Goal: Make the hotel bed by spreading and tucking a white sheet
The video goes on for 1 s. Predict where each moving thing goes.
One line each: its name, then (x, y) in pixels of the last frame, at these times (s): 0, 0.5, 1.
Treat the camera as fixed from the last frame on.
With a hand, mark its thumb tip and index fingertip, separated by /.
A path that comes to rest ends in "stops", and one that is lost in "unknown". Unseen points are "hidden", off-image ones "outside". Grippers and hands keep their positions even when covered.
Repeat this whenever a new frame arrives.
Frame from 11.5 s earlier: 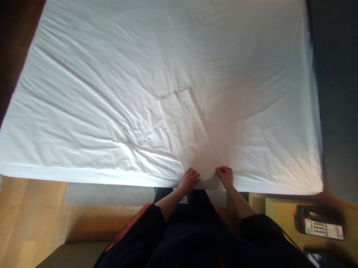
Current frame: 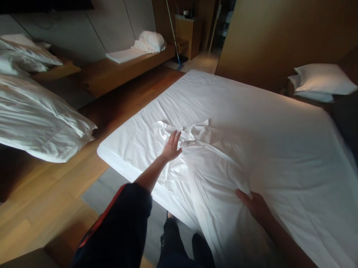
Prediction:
left hand: (183, 151)/(183, 140) (163, 166)/(161, 174) (178, 153)/(177, 144)
right hand: (237, 191)/(237, 198) (231, 183)/(229, 188) (234, 190)/(233, 197)

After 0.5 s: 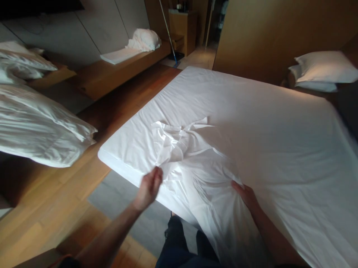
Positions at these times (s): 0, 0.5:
left hand: (161, 171)/(160, 178) (178, 154)/(176, 145)
right hand: (232, 183)/(230, 188) (234, 191)/(234, 196)

